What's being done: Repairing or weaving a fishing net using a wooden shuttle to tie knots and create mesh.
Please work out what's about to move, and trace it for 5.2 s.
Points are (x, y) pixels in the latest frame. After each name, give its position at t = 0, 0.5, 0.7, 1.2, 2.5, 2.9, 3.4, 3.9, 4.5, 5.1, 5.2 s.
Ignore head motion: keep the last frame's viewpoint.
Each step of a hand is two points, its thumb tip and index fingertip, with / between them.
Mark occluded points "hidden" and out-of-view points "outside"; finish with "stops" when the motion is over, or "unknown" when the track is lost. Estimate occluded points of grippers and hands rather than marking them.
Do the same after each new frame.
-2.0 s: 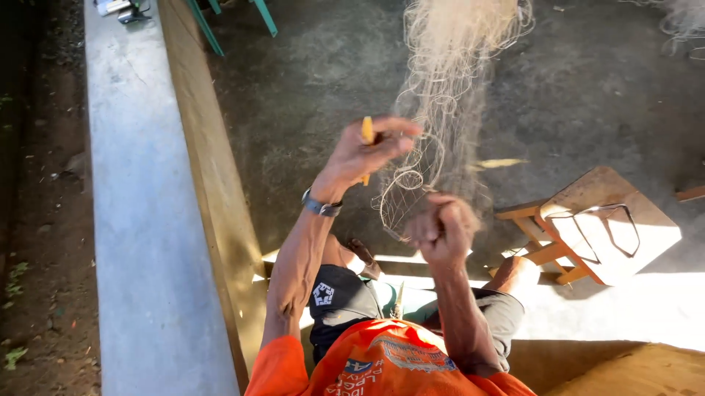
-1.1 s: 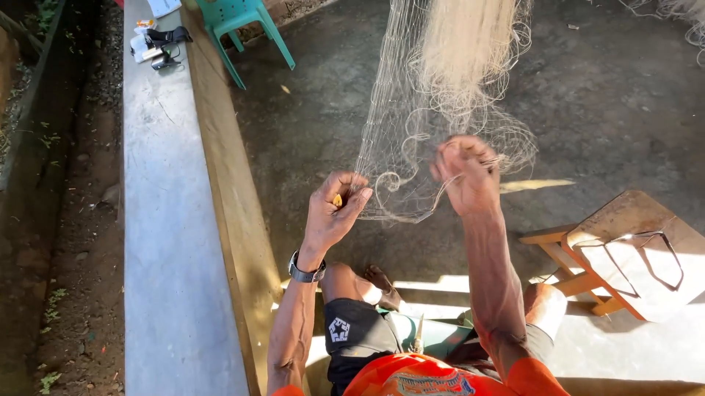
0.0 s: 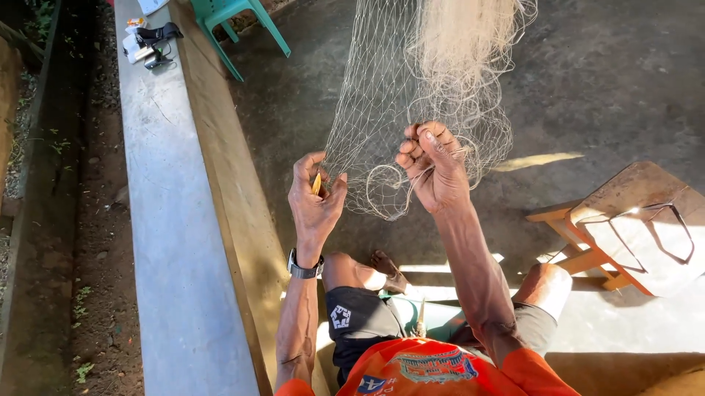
wooden netting shuttle: (317, 185) (341, 184) (356, 185) (402, 175) (375, 238) (396, 223) (409, 191) (409, 178) (425, 226) (442, 241) (444, 243)
white fishing net: (430, 93) (448, 106) (450, 109) (484, 100) (481, 92) (506, 89) (516, 88) (523, 94) (535, 103) (530, 114) (528, 113)
left hand: (340, 178)/(323, 157) (367, 175)/(348, 155) (386, 176)/(363, 151) (421, 171)/(433, 166) (389, 241)/(394, 213) (411, 224)/(423, 206) (444, 177)/(453, 154) (450, 165)/(449, 155) (458, 204)/(464, 193) (456, 212)/(470, 203) (457, 214)/(472, 205)
right hand: (425, 136)/(420, 133) (445, 150)/(441, 146) (452, 156)/(446, 152) (474, 167)/(466, 161) (447, 172)/(452, 165) (456, 159)/(457, 151) (451, 169)/(449, 161) (467, 160)/(468, 152) (485, 170)/(487, 164) (468, 181)/(477, 171) (466, 182)/(480, 171)

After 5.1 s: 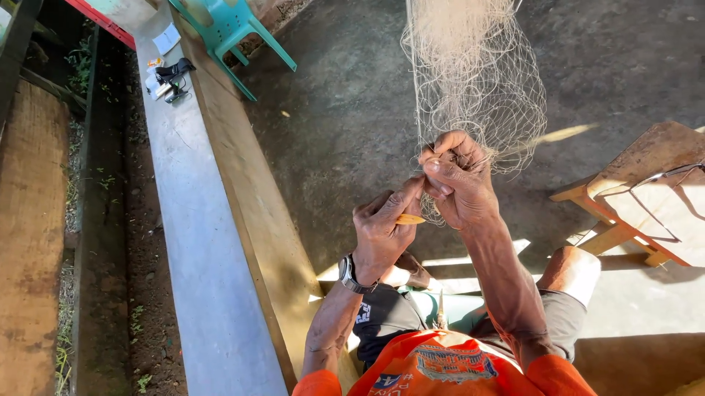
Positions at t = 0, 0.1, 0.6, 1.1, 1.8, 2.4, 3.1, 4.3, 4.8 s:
wooden netting shuttle: (403, 220) (406, 222) (365, 190) (417, 152) (397, 80) (422, 75) (398, 82) (335, 252) (371, 317)
white fishing net: (471, 88) (469, 87) (489, 77) (504, 61) (493, 66) (490, 70) (474, 67) (447, 73) (430, 84)
left hand: (415, 191)/(424, 180) (416, 193)/(425, 182) (372, 197)/(385, 168) (415, 151)/(432, 133) (442, 122)/(452, 119) (436, 117)/(438, 138) (439, 156)/(441, 143) (336, 246)/(340, 243) (365, 311)/(374, 310)
right hand: (429, 161)/(438, 150) (426, 162)/(440, 150) (447, 160)/(470, 148) (446, 161)/(472, 151) (447, 158)/(471, 154) (457, 169)/(485, 162) (454, 172)/(485, 168) (470, 164)/(499, 158) (457, 165)/(471, 149)

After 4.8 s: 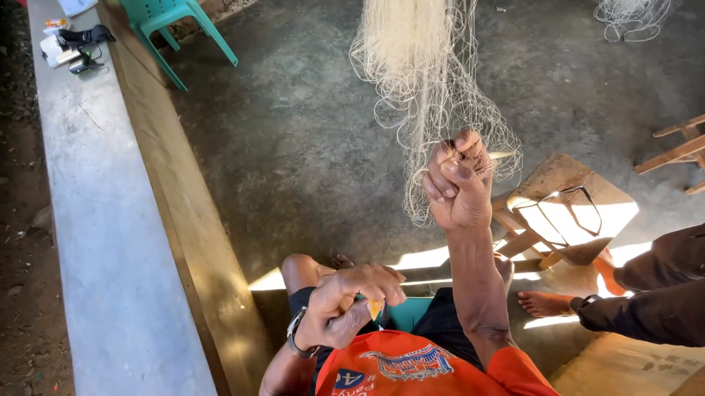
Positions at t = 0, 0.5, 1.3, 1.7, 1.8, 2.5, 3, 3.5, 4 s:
wooden netting shuttle: (374, 307) (351, 341) (363, 338) (451, 376) (423, 331) (335, 266) (447, 339) (432, 312) (415, 302)
left hand: (367, 302)/(379, 300) (354, 336)/(378, 332) (333, 393)/(364, 384) (430, 368)/(455, 365) (410, 336)/(427, 327) (338, 266)/(347, 255) (442, 338)/(457, 338) (426, 316)/(443, 308) (414, 311)/(428, 311)
right hand: (445, 165)/(458, 151) (439, 152)/(431, 144) (479, 174)/(484, 164) (476, 186)/(485, 181) (484, 175)/(482, 174) (487, 158)/(478, 158) (474, 178)/(500, 163) (506, 174)/(511, 163) (477, 180)/(507, 167)

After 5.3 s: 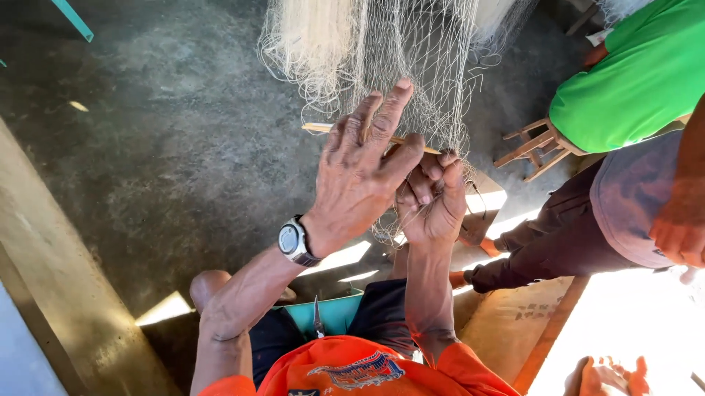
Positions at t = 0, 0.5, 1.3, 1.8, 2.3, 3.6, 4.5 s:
wooden netting shuttle: (374, 137) (390, 133) (402, 92) (404, 131) hidden (374, 186) (364, 226)
white fishing net: (380, 66) (380, 65) (367, 74) (368, 74) (382, 86) (375, 65) (395, 75)
left hand: (403, 143)/(416, 137) (398, 142)/(422, 138) (415, 155)/(414, 149) (413, 177)/(425, 178) (336, 183)/(348, 158) (386, 183)/(400, 175) (380, 223)/(406, 207)
right hand: (456, 167)/(445, 162) (439, 163)/(425, 159) (415, 155)/(414, 156) (406, 148)/(396, 144) (409, 142)/(401, 152) (441, 122)/(431, 125) (457, 155)/(456, 150)

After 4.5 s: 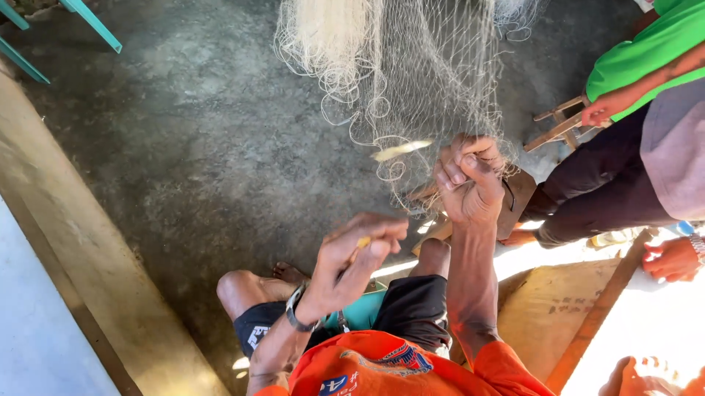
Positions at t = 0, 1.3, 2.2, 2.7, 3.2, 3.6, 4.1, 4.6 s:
wooden netting shuttle: (361, 245) (421, 181) (429, 213) (233, 295) (392, 339) (422, 175) (432, 175) (392, 189)
white fishing net: (397, 77) (392, 91) (384, 77) (394, 82) (390, 80) (391, 83) (375, 79) (391, 85)
left hand: (378, 242)/(405, 224) (413, 191)/(418, 178) (423, 232)/(439, 223) (225, 319)/(207, 300) (374, 352)/(406, 334) (405, 189)/(420, 181) (432, 181)/(450, 166) (377, 206)/(389, 193)
right hand: (466, 158)/(466, 152) (472, 170)/(465, 167) (454, 150)/(445, 143) (457, 149)/(459, 136) (443, 176)/(459, 160) (489, 168)/(462, 175) (455, 172)/(433, 174) (472, 165)/(474, 155)

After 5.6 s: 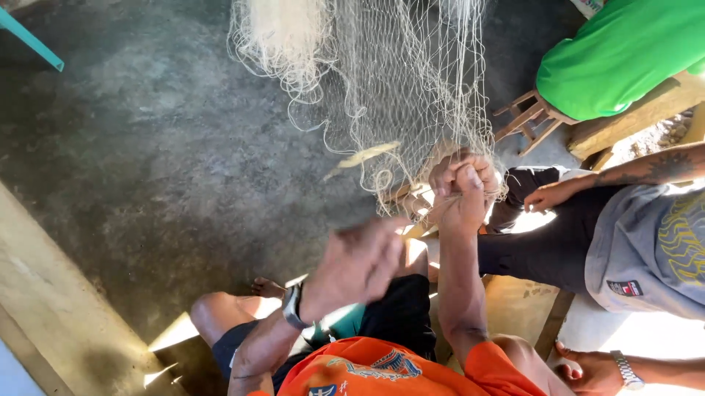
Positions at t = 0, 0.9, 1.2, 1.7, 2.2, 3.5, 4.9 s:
wooden netting shuttle: hidden (381, 184) (262, 370) (224, 375) outside (393, 187) (349, 172)
white fishing net: (374, 82) (381, 82) (384, 76) (369, 64) (345, 72) (361, 82) (392, 72)
left hand: (394, 242)/(407, 225) (386, 183)/(396, 177) (280, 323)/(313, 324) (237, 370)/(250, 358) outside (410, 183)/(421, 175) (354, 156)/(360, 130)
right hand: (460, 168)/(455, 170) (481, 169)/(471, 165) (476, 160)/(472, 155) (474, 148)/(473, 142) (427, 155)/(423, 150) (446, 161)/(431, 170) (483, 151)/(480, 140)

